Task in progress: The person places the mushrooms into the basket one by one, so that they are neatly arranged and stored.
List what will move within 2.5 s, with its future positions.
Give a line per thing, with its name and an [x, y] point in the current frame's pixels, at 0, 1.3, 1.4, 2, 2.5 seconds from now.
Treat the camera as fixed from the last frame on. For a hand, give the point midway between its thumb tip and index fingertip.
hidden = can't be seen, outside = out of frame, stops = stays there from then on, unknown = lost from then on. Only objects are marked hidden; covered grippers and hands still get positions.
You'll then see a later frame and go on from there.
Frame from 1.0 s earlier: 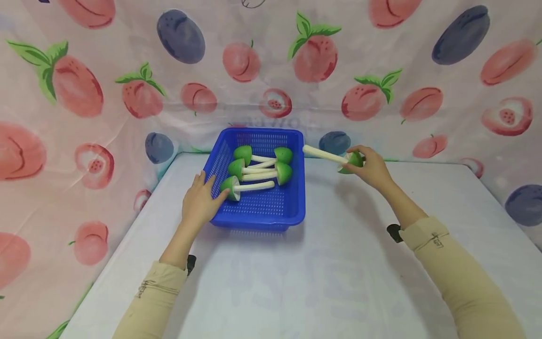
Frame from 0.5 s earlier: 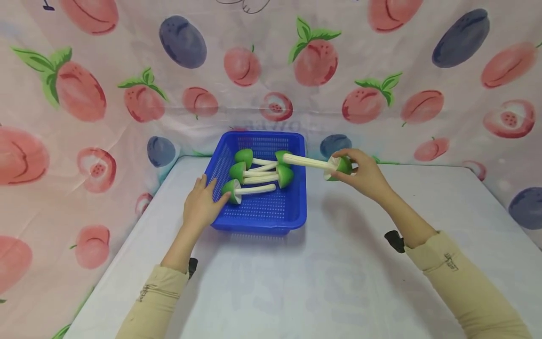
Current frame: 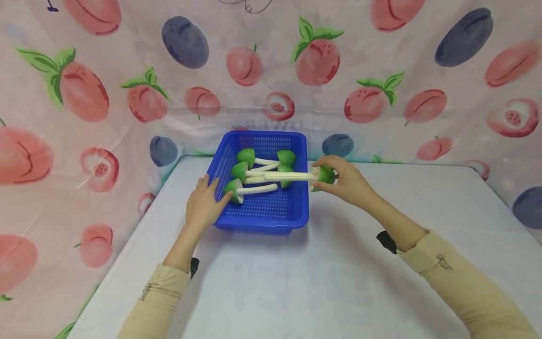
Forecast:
green-capped mushroom with white stem: [302, 176] [266, 193] [265, 195] [264, 199] hidden
right hand: [314, 176] [277, 190] [276, 192] [276, 197] unknown

